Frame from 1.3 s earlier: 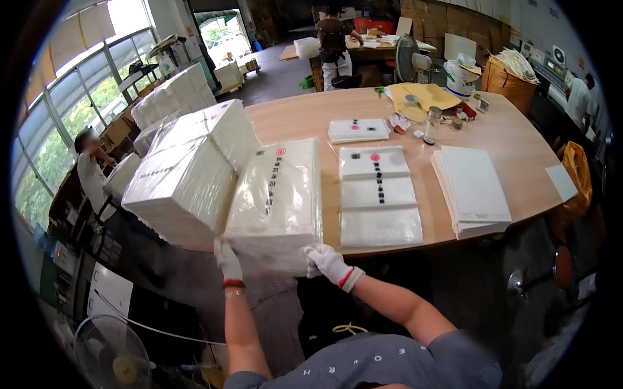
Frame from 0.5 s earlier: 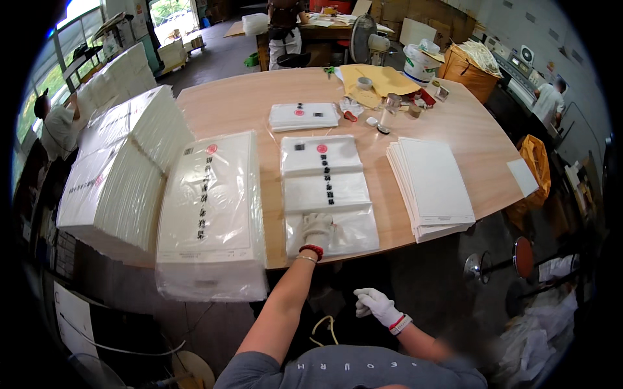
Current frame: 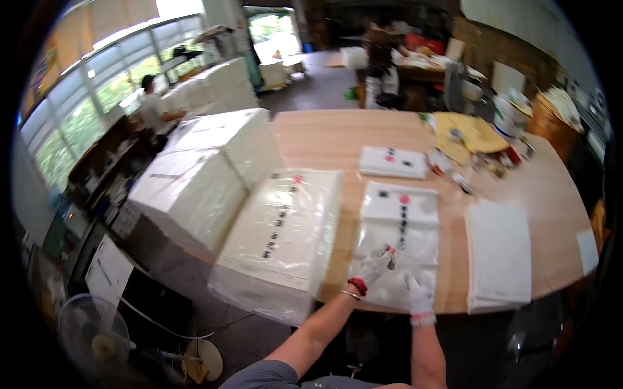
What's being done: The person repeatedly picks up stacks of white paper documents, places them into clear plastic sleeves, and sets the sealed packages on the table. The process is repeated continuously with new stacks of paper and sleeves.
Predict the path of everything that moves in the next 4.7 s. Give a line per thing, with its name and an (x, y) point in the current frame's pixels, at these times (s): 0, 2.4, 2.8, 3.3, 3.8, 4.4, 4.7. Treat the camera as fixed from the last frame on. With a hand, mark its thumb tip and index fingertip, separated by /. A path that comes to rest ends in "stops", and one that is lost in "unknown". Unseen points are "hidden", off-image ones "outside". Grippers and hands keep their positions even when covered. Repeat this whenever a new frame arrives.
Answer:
clear printed plastic sleeve: (399, 239) (391, 265) (381, 252) (384, 257) (391, 286) (379, 338) (368, 342)
white paper document set: (500, 251) (495, 309) (426, 326) (384, 307) (381, 331) (378, 339) (368, 341)
left hand: (391, 251)/(391, 255) (417, 311)/(426, 298) (420, 275)/(425, 265) (391, 293)/(396, 283) (349, 311)/(350, 293) (323, 385)/(327, 378) (328, 380)/(329, 379)
right hand: (406, 283)/(413, 276) (465, 357)/(473, 345) (431, 352)/(438, 340) (415, 279)/(432, 271) (422, 325)/(438, 304) outside (425, 385)/(423, 376)

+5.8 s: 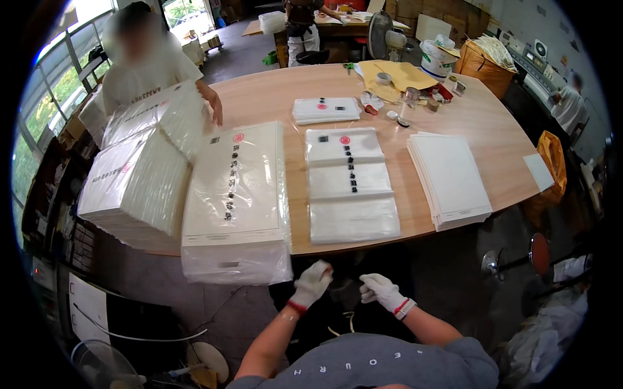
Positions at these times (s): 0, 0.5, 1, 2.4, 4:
white paper document set: (453, 176) (453, 176) (453, 176) (459, 177) (379, 224)
left hand: (326, 272)/(325, 269) (362, 232)/(356, 226) (355, 213)/(352, 216) (412, 247)/(415, 239) (402, 227)/(406, 214)
right hand: (364, 279)/(360, 280) (379, 280)/(373, 279) (366, 221)/(360, 220) (444, 212)/(447, 212) (399, 246)/(400, 235)

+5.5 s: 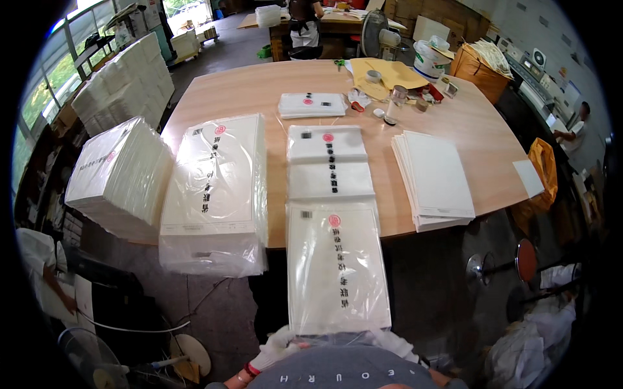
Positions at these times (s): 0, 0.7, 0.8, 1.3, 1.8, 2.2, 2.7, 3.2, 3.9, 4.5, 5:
clear printed plastic sleeve: (337, 267) (270, 197) (230, 173) (210, 180) stops
white paper document set: (337, 269) (270, 192) (231, 168) (210, 177) stops
clear printed plastic sleeve: (330, 170) (330, 170) (330, 170) (330, 170) (325, 175) (329, 173) (326, 184) (325, 189) (329, 189) (327, 188) (323, 190)
white paper document set: (438, 175) (438, 175) (438, 175) (438, 175) (438, 175) (438, 175) (438, 175) (438, 176) (404, 236) (413, 232) (383, 255)
left hand: (300, 340)/(305, 330) (219, 289)/(224, 289) (176, 256)/(182, 256) (250, 281)/(252, 280) (335, 210)/(330, 209) (329, 200)/(329, 205) (349, 186)/(347, 177) (337, 216)/(332, 194) (378, 263)/(380, 249) (369, 242)/(360, 219) (340, 198)/(345, 191)
right hand: (371, 336)/(371, 329) (327, 263)/(315, 250) (289, 248)/(277, 241) (304, 280)/(297, 277) (354, 278)/(349, 275) (343, 207)/(339, 206) (335, 208)/(334, 201) (413, 211)/(421, 195) (411, 270)/(412, 262) (412, 260)/(411, 251) (410, 284)/(411, 273)

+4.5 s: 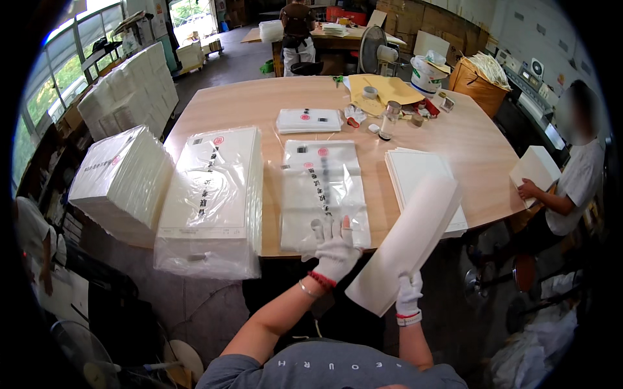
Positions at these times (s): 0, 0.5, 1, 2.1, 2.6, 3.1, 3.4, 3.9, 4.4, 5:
clear printed plastic sleeve: (320, 201) (318, 203) (315, 203) (326, 232) (327, 276) (327, 272) (220, 188) (208, 187) stops
white paper document set: (405, 245) (374, 267) (374, 249) (327, 272) (327, 277) (327, 272) (219, 184) (209, 183) stops
clear printed plastic sleeve: (324, 161) (324, 161) (324, 161) (324, 161) (324, 161) (324, 161) (324, 161) (324, 161) (325, 191) (319, 200)
left hand: (359, 253)/(350, 231) (332, 210)/(337, 205) (338, 200)/(343, 191) (286, 278)/(279, 262) (291, 335)/(293, 327) (302, 326)/(302, 323) (172, 260)/(176, 257) (258, 289)/(260, 287) (329, 217)/(327, 214) (306, 199)/(308, 203)
right hand: (402, 272)/(401, 263) (399, 296)/(401, 285) (394, 286)/(397, 276) (366, 277)/(377, 252) (367, 341)/(370, 323) (357, 315)/(350, 305) (282, 252)/(270, 246) (304, 283)/(299, 280) (349, 290)/(344, 288) (358, 239)/(366, 233)

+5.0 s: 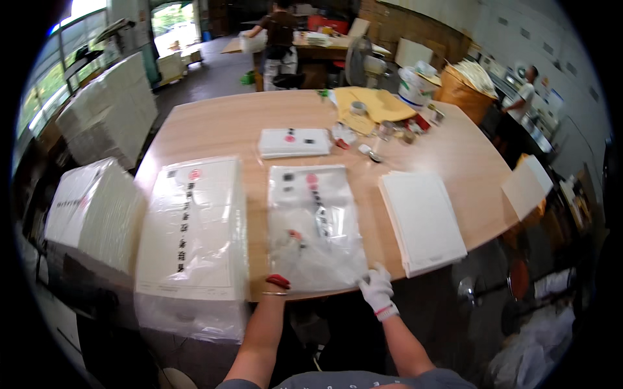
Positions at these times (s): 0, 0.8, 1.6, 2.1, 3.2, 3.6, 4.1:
clear printed plastic sleeve: (315, 233) (314, 247) (317, 241) (317, 241) (320, 244) (338, 245) (322, 237)
white paper document set: (424, 220) (424, 220) (433, 224) (436, 229) (423, 282) (365, 280) (329, 289)
left hand: (302, 235)/(304, 239) (333, 277)/(328, 250) (392, 335)/(391, 330) (396, 309)/(396, 303) (350, 259)/(354, 254) (391, 300)/(393, 289) (290, 265)/(288, 248)
right hand: (358, 277)/(367, 270) (396, 281)/(405, 264) (410, 273)/(419, 259) (428, 265)/(431, 265) (409, 329)/(417, 314) (371, 303)/(376, 293) (365, 257)/(370, 248)

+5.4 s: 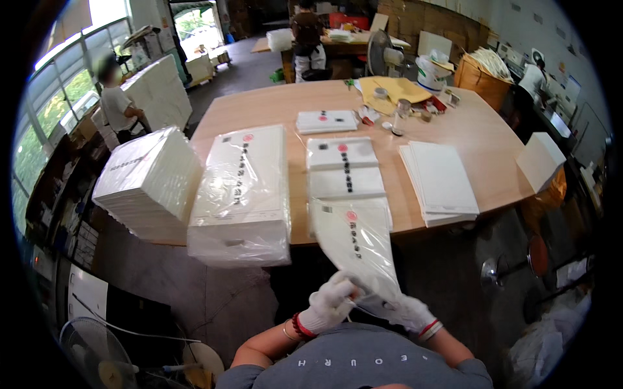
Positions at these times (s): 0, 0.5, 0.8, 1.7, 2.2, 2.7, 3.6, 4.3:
clear printed plastic sleeve: (357, 248) (238, 180) stops
white paper document set: (357, 249) (238, 176) stops
white paper document set: (442, 179) (442, 179) (442, 179) (442, 179) (442, 179) (442, 179) (424, 229) (440, 203)
left hand: (344, 301)/(349, 300) (195, 227)/(195, 226) (231, 269)/(232, 266) (356, 204)/(353, 205) (358, 185)/(359, 181) (357, 204)/(353, 186) (397, 256)/(396, 252) (393, 266)/(399, 238)
right hand: (402, 296)/(392, 294) (284, 233)/(277, 235) (300, 256)/(293, 256) (361, 213)/(360, 211) (354, 213)/(354, 207) (405, 222)/(410, 208) (433, 250)/(435, 243) (416, 250)/(424, 240)

